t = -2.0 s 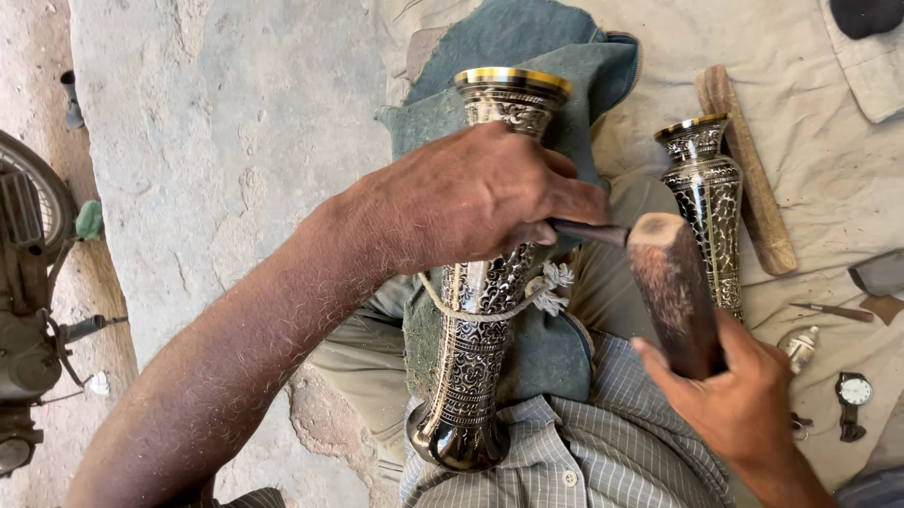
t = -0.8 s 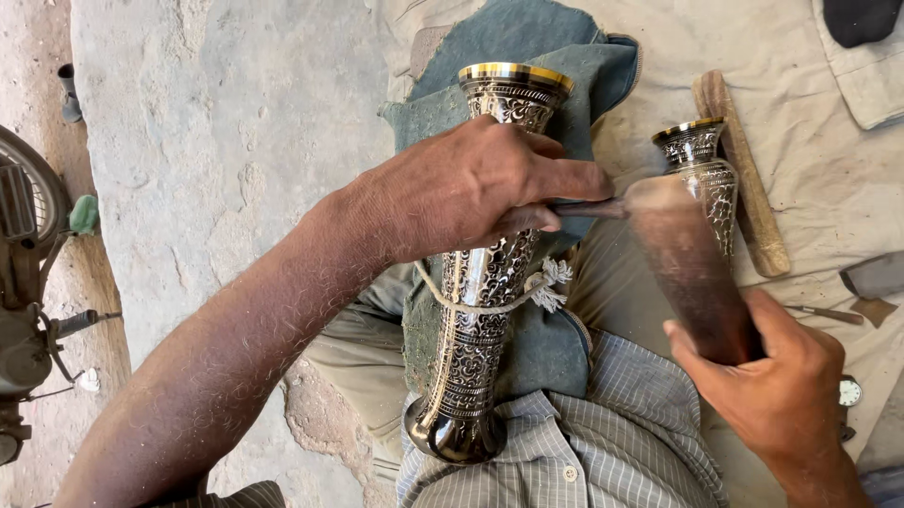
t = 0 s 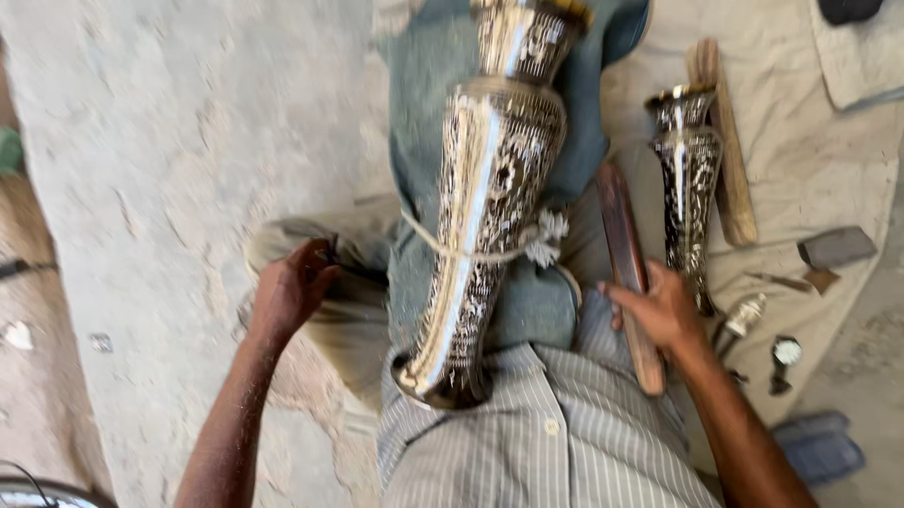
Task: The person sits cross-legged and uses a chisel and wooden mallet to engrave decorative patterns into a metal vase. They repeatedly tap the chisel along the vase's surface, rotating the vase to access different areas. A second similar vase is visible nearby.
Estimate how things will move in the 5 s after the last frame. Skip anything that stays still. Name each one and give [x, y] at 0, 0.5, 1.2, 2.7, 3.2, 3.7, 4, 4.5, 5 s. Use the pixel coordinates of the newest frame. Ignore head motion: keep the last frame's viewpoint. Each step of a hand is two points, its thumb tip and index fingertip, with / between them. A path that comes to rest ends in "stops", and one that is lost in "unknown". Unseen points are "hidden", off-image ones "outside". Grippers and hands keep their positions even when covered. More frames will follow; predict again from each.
metal chisel: [329, 254] [401, 179] [509, 106] [495, 93] [487, 97] [493, 101] stops
dark wooden mallet stick: [630, 275] [642, 271] [836, 221] outside outside outside [703, 29] outside outside
left hand: [338, 263]/[330, 234] [416, 205]/[408, 175] [526, 138]/[509, 74] [509, 137]/[491, 70] [504, 134]/[486, 72] [506, 139]/[488, 73] [506, 142]/[492, 80] [502, 145]/[484, 103] [506, 142]/[488, 95]
right hand: [602, 286]/[609, 272] [610, 278]/[618, 272] [751, 256]/[785, 203] [836, 34]/outside [836, 71]/outside [823, 83]/outside [850, 50]/outside [841, 53]/[808, 9] [824, 65]/[794, 26]

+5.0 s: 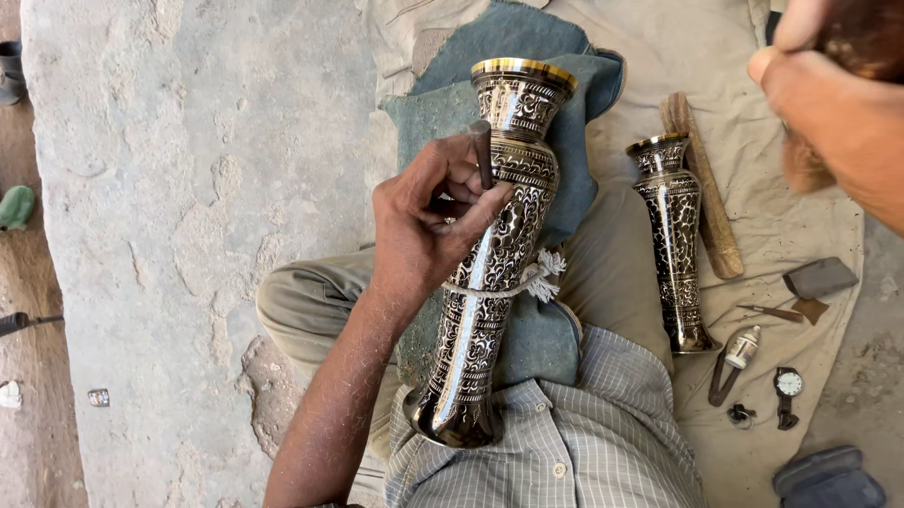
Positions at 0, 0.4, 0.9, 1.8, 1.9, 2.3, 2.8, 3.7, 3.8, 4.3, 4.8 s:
metal chisel: [484, 159] [510, 198] [562, 211] [554, 201] [551, 202] [551, 199] [550, 200] [561, 205] [558, 208] [520, 200] [560, 227]
dark wooden mallet stick: [850, 63] [802, 134] [810, 240] [786, 156] [642, 190] [763, 134] [773, 127] [831, 197] [728, 241] [775, 250] [833, 309]
left hand: [502, 191]/[485, 152] [525, 226]/[519, 191] [552, 233]/[571, 182] [546, 230]/[561, 176] [545, 230]/[559, 178] [544, 230]/[559, 172] [545, 229]/[560, 175] [551, 234]/[575, 178] [552, 237]/[575, 179] [520, 233]/[535, 185] [548, 253]/[592, 206]
right hand: [775, 120]/[745, 89] [717, 215]/[747, 161] [704, 314]/[726, 278] [676, 243]/[708, 220] [661, 260]/[692, 221] [669, 222]/[708, 197] [657, 224]/[698, 193] [743, 305]/[777, 298] [736, 311]/[770, 304] [720, 326]/[738, 291] [716, 375]/[747, 345]

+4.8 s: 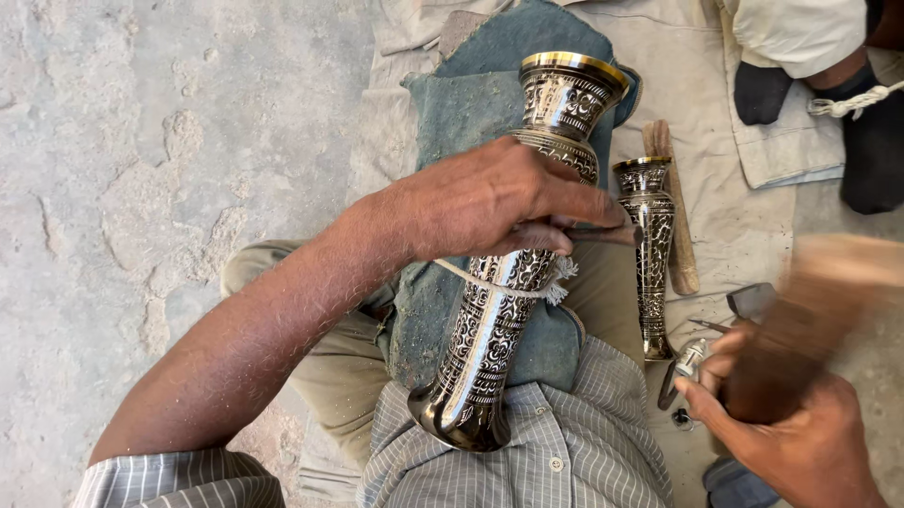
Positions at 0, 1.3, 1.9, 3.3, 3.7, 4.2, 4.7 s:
dark wooden mallet stick: [802, 332] [738, 307] [853, 297] [781, 291] [715, 295] [797, 287] [809, 304]
right hand: [696, 385]/[725, 359] [743, 373]/[774, 354] [756, 337]/[778, 335] [690, 375]/[718, 342] [696, 360]/[724, 332] [702, 361]/[729, 350] [702, 360]/[736, 348]

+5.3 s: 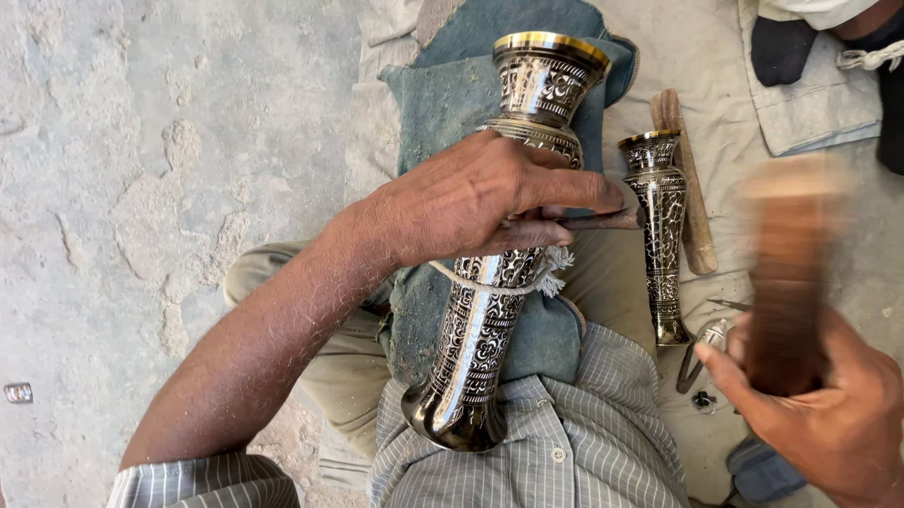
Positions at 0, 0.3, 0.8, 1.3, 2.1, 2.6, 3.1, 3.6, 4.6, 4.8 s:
metal chisel: [590, 223] [592, 224] [593, 228] [590, 231] [595, 186] [591, 189] [586, 188] [582, 179] [582, 169] [579, 172]
dark wooden mallet stick: [791, 282] [799, 289] [749, 295] [862, 374] [802, 308] [783, 231] [694, 209] [809, 194] [768, 173] [702, 193]
left hand: [571, 249]/[619, 200] [570, 246]/[620, 199] [571, 252]/[622, 204] [571, 254]/[625, 207] [581, 218]/[614, 167] [577, 221]/[615, 165] [577, 219]/[611, 168] [569, 212]/[593, 158] [570, 202]/[592, 145] [569, 202]/[589, 144]
right hand: [717, 357]/[746, 338] [706, 371]/[737, 348] [728, 363]/[763, 337] [753, 354]/[780, 359] [713, 320]/[734, 302] [717, 262]/[732, 241] [710, 260]/[719, 256] [712, 210]/[738, 174] [745, 239]/[781, 192] [743, 247]/[757, 198]

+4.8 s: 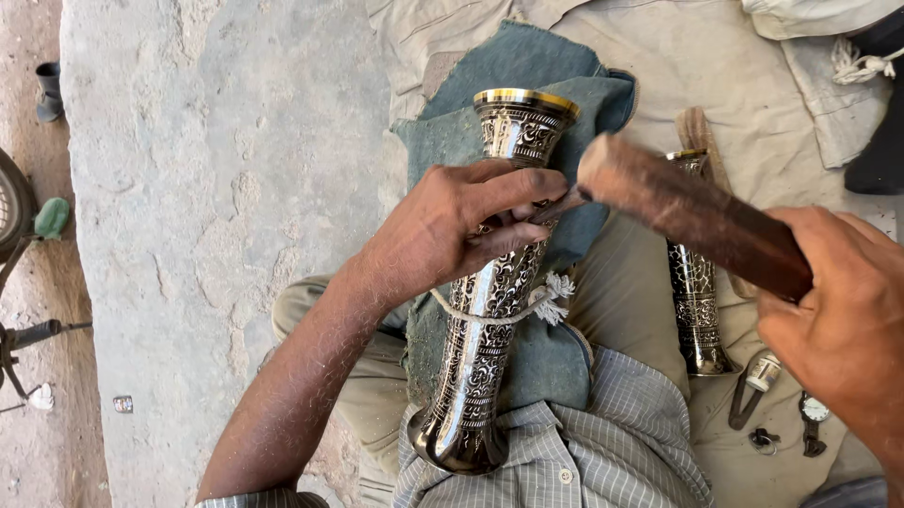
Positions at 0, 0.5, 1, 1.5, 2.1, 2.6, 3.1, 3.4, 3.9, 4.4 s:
metal chisel: [554, 209] [548, 208] [551, 211] [505, 181] [505, 199] [500, 194] [504, 202] [507, 195] [512, 197] [500, 210]
dark wooden mallet stick: [699, 219] [708, 210] [723, 213] [772, 205] [732, 135] [652, 140] [657, 181] [648, 145] [731, 132] [806, 155]
left hand: [547, 238]/[562, 183] [547, 236]/[562, 181] [545, 237]/[562, 183] [513, 216]/[499, 172] [525, 222]/[505, 184] [516, 219]/[494, 187] [519, 219]/[503, 178] [519, 220]/[506, 175] [521, 219]/[511, 182] [518, 230]/[493, 212]
right hand: [747, 273]/[757, 222] [760, 252]/[775, 240] [773, 256]/[786, 214] [700, 276]/[714, 251] [788, 244]/[801, 202] [807, 236]/[781, 162] [802, 234]/[763, 166] [802, 233]/[765, 160] [786, 206]/[766, 141] [801, 215]/[787, 166]

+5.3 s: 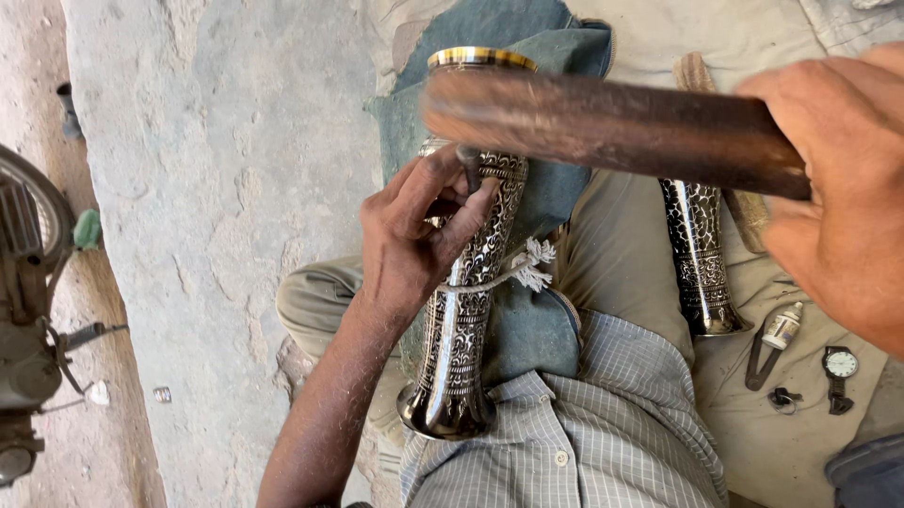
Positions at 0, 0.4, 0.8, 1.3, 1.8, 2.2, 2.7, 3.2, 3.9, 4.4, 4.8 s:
metal chisel: [472, 172] [476, 179] [478, 171] [481, 175] [477, 176] [484, 187] [490, 177] [494, 177] [507, 184] stops
dark wooden mallet stick: [629, 130] [637, 141] [750, 80] [681, 139] [670, 113] [647, 151] [651, 135] [750, 92] [658, 149] [757, 143] [815, 240]
left hand: [492, 191]/[472, 164] [492, 192]/[473, 151] [492, 192]/[477, 153] [490, 192]/[481, 154] [493, 206]/[473, 178] [495, 206]/[485, 162] [501, 205]/[492, 166] [502, 209]/[493, 159] [510, 212]/[503, 176] [514, 219]/[515, 166] [504, 227]/[507, 169]
right hand: [777, 181]/[741, 111] [747, 166]/[733, 82] [825, 179]/[775, 109] [810, 171]/[789, 109] [796, 171]/[781, 116] [758, 184]/[766, 132] [781, 211]/[766, 153] [789, 182]/[782, 132] [756, 228]/[737, 180] [747, 239]/[762, 211] [754, 246]/[777, 226]

